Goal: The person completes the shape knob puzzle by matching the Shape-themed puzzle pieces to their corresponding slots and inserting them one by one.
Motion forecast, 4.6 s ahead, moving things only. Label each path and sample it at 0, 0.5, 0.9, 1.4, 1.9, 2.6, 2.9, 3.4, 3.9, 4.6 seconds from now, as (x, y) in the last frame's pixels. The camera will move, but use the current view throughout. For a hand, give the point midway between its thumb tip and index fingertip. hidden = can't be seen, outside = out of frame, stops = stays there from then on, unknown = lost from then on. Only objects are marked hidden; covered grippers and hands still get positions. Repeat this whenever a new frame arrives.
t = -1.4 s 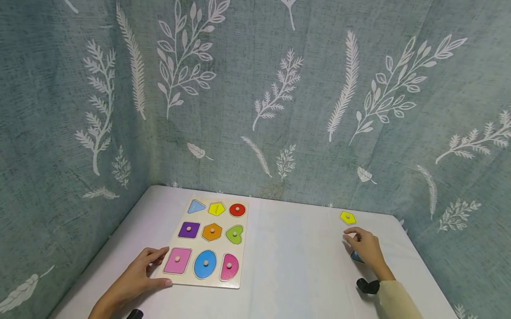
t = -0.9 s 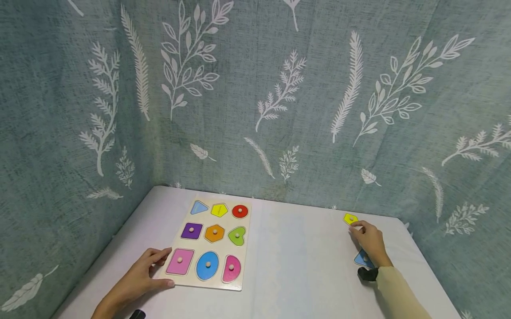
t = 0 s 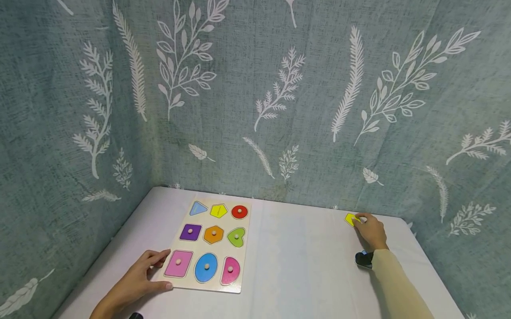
yellow pentagon puzzle piece: (352, 220) (351, 220) (352, 219) (341, 220) (326, 220) (311, 219) (306, 216) (294, 212) (280, 211) (263, 212)
right hand: (348, 218) (346, 218) (347, 217) (334, 217) (320, 218) (304, 216) (299, 214) (288, 210) (274, 209) (257, 211)

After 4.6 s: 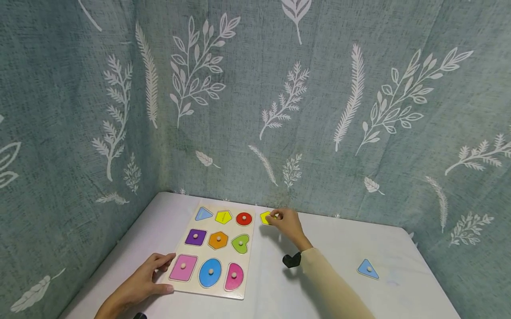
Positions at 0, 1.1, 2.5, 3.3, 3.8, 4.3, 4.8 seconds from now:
yellow pentagon puzzle piece: (267, 218) (239, 220) (221, 216) stops
right hand: (261, 217) (235, 219) (218, 217) (219, 219) (243, 215) (279, 229) (316, 251)

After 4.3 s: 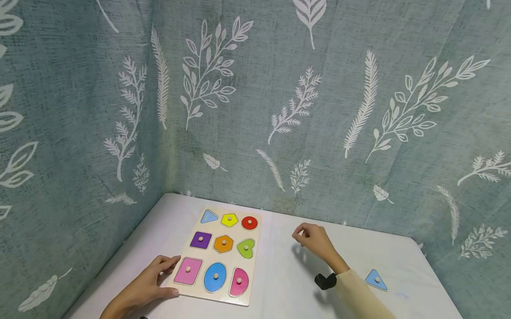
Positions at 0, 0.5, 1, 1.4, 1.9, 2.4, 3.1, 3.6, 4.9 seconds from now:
light blue triangle puzzle piece: (375, 280) (375, 280) (375, 280) (375, 280) (375, 278) (374, 277) (375, 280) (362, 279) (324, 256)
right hand: (286, 235) (323, 259) (354, 278) (370, 284) (369, 282) (368, 276) (370, 278) (356, 277) (318, 255)

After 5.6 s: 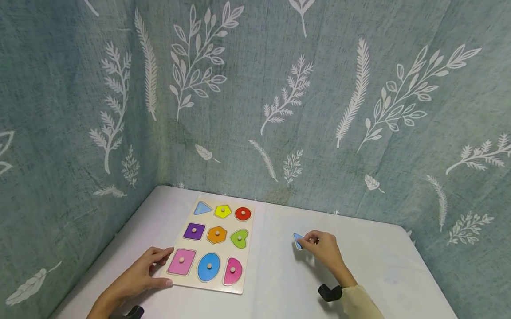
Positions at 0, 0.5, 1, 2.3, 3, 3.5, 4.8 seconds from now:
light blue triangle puzzle piece: (299, 240) (284, 234) (265, 225) (234, 215) (210, 211) (205, 209) (200, 209)
right hand: (294, 241) (280, 234) (260, 226) (230, 215) (205, 211) (202, 210) (196, 208)

